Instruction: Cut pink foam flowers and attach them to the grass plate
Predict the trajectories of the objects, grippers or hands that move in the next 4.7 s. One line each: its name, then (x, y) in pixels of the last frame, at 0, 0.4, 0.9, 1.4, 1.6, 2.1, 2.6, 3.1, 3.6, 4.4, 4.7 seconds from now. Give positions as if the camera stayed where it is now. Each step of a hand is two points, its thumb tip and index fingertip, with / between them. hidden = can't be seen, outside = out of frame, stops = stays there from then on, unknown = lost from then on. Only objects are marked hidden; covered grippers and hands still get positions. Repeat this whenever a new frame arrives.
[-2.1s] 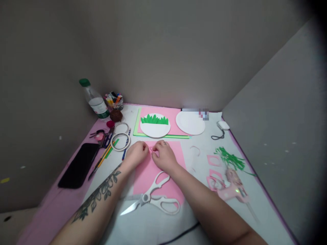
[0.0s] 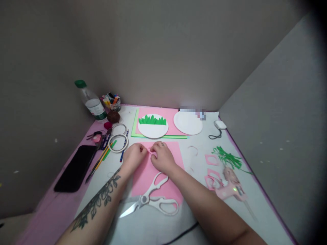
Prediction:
left hand: (144, 149)/(144, 153) (144, 149)/(144, 153) (144, 149)/(144, 154) (144, 153)/(149, 152) (143, 155)/(149, 154) (143, 155)/(146, 156) (142, 155)/(146, 156) (147, 158)/(148, 157) (147, 155)/(145, 149) (145, 154)/(147, 155) (144, 153)/(146, 155)
right hand: (155, 155)/(150, 151) (153, 154)/(150, 151) (151, 152)/(151, 151) (150, 152)/(150, 151) (151, 153)/(150, 151) (155, 155)/(148, 154) (155, 156)/(146, 154) (160, 149)/(154, 150) (156, 150)/(153, 148) (155, 151)/(155, 156) (155, 151)/(155, 156)

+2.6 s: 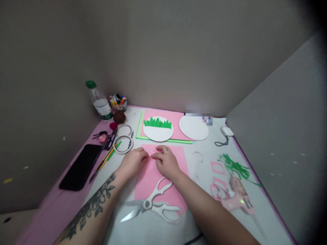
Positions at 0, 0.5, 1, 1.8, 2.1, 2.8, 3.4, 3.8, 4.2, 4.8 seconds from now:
white tape roll: (123, 144) (123, 144) (123, 144) (123, 144) (123, 144) (123, 144) (123, 144) (123, 144) (125, 144) (149, 151)
left hand: (147, 157)/(150, 158) (151, 161)/(152, 160) (151, 158)/(150, 151) (149, 157)/(151, 158) (148, 156)/(150, 157) (149, 157)/(151, 158) (143, 155)/(146, 157) (137, 161)/(134, 165) (124, 151)/(124, 150) (148, 163)/(147, 162)
right hand: (159, 159)/(150, 157) (165, 153)/(158, 154) (161, 153)/(157, 150) (160, 154)/(160, 159) (159, 154)/(159, 160) (159, 155)/(159, 160) (161, 151)/(160, 157) (163, 149)/(159, 152) (164, 149)/(161, 151) (159, 156)/(157, 145)

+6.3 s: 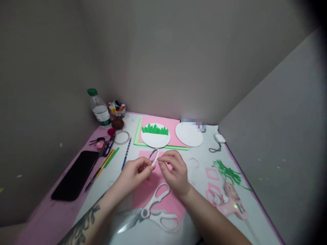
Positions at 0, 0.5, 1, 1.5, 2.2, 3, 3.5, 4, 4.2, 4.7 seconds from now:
white tape roll: (154, 157) (154, 154) (154, 156) (119, 144) stops
left hand: (154, 167)/(152, 171) (153, 165)/(152, 168) (150, 163)/(151, 167) (125, 147)/(125, 147) (140, 155)/(142, 156) (149, 159)/(149, 164) (152, 161)/(152, 165) (148, 162)/(149, 165) stops
right hand: (162, 161)/(158, 160) (160, 163)/(155, 161) (159, 168)/(153, 165) (162, 158)/(161, 150) (158, 160)/(161, 151) (155, 159)/(153, 160) (155, 159)/(153, 159) (154, 161)/(156, 148) (154, 161)/(156, 153) (158, 159)/(158, 157)

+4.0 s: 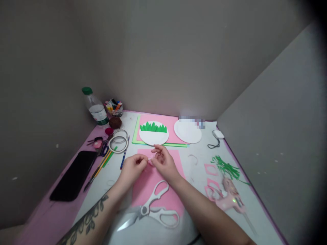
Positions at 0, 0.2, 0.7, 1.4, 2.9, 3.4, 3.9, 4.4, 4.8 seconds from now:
left hand: (147, 160)/(148, 163) (148, 160)/(149, 164) (146, 160)/(147, 164) (147, 162)/(149, 164) (143, 169)/(151, 166) (144, 166)/(151, 164) (148, 164)/(151, 162) stops
right hand: (152, 159)/(154, 146) (153, 159)/(154, 151) (156, 157)/(156, 155) (152, 160)/(149, 163) (158, 164)/(160, 167) (156, 168)/(159, 170) (154, 164)/(157, 168) (156, 165)/(156, 168) (155, 166)/(154, 170)

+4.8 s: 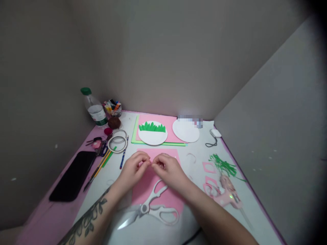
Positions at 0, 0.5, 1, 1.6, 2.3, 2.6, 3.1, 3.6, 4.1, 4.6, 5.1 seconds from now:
right hand: (155, 165)/(154, 169) (153, 163)/(154, 166) (153, 163)/(152, 167) (157, 158)/(158, 161) (156, 161)/(156, 165) stops

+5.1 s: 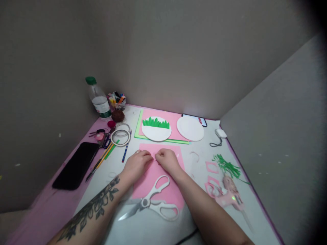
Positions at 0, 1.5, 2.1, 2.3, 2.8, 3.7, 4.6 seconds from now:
small pink foam cutout: (154, 158) (153, 156) (153, 157) (153, 157) (153, 158) (155, 149) (152, 152)
left hand: (152, 160)/(154, 161) (151, 159)/(153, 160) (146, 158)/(152, 156) (145, 156)/(149, 154) (148, 158)/(151, 159) (152, 153)/(152, 150) (153, 153)/(151, 158)
right hand: (158, 156)/(158, 161) (157, 155)/(158, 160) (159, 150)/(157, 156) (161, 153)/(157, 155) (161, 157)/(154, 158) (160, 150)/(158, 153) (155, 152)/(156, 156)

